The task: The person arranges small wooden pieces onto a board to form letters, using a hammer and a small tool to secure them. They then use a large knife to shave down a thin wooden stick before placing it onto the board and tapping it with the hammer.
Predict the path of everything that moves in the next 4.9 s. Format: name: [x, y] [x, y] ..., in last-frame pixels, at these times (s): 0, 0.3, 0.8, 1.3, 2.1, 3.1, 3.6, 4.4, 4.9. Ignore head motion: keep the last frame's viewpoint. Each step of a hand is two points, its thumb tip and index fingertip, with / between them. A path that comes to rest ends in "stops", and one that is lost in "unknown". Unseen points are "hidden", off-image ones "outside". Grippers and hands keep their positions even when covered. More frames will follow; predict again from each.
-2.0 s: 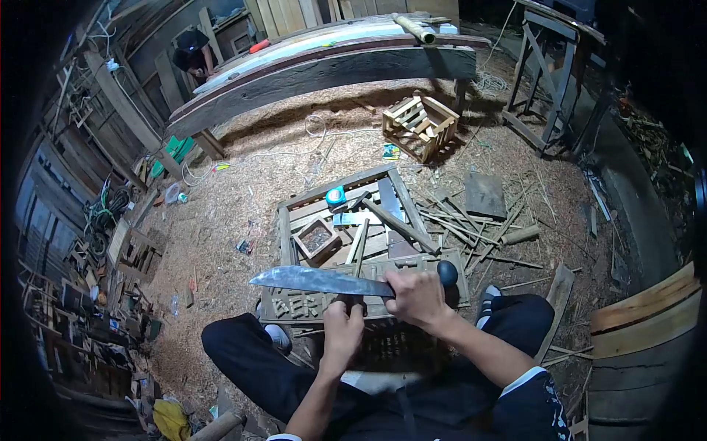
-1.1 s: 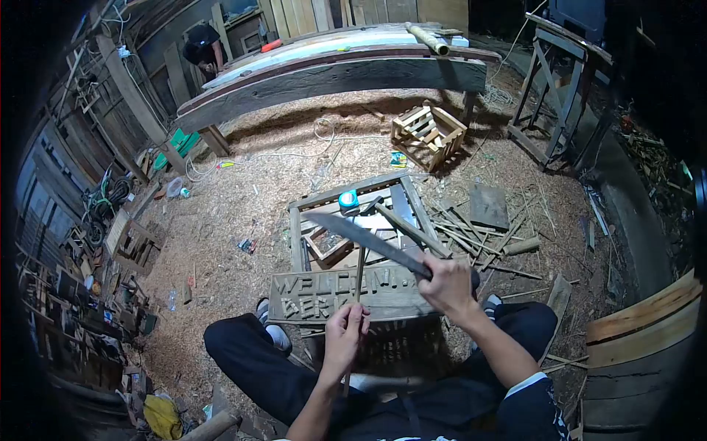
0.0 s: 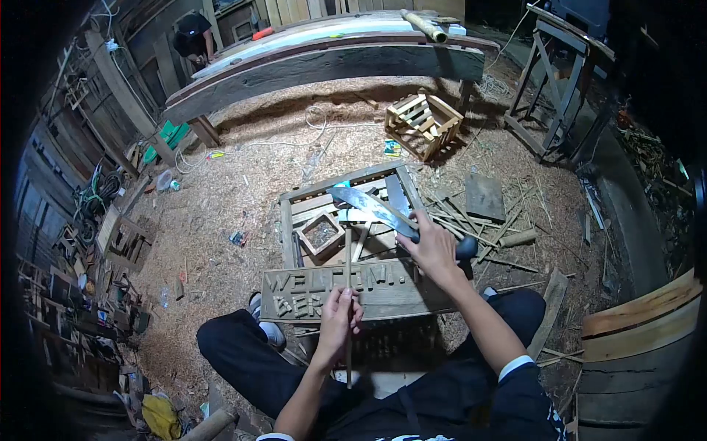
long thin wooden stick: [348, 309] [355, 300] [365, 303] [361, 338] [342, 360] [351, 360] stops
left hand: [347, 285]/[357, 292] [355, 280]/[364, 288] [369, 289]/[374, 293] [366, 317]/[371, 322] [353, 333]/[347, 308] stops
right hand: [400, 234]/[414, 220] [397, 244]/[396, 233] [421, 296]/[422, 290] [377, 291]/[361, 272] [360, 303]/[351, 288] [358, 300]/[356, 291] stops

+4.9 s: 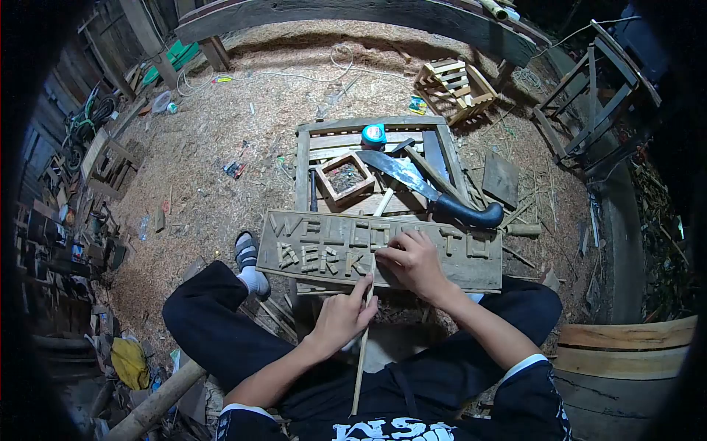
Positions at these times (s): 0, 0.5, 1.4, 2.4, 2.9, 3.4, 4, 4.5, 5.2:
long thin wooden stick: [365, 332] [346, 331] [342, 327] stops
left hand: [375, 298]/[369, 274] [367, 295]/[369, 267] [364, 297]/[371, 270] stops
right hand: [386, 258]/[382, 250] [389, 256]/[382, 247] [390, 256]/[386, 249] [399, 258]/[391, 249] [399, 260]/[389, 251] [394, 273]/[387, 255] stops

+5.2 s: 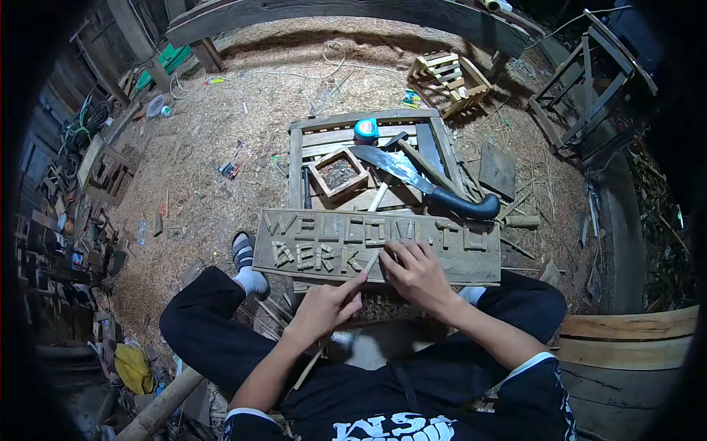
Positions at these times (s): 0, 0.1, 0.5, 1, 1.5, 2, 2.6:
long thin wooden stick: [337, 320] [336, 320] [336, 320] [337, 321] [336, 321] [336, 320] [358, 321]
left hand: [358, 299]/[366, 270] [358, 298]/[365, 270] [359, 297]/[365, 270] [360, 299]/[365, 270] [359, 297]/[365, 270] [360, 295]/[363, 270] [385, 291]/[391, 265]
right hand: [392, 267]/[385, 249] [390, 267]/[384, 250] [387, 268]/[386, 251] [386, 270]/[381, 252] [386, 270]/[382, 253] [388, 271]/[383, 254] [424, 259]/[410, 250]

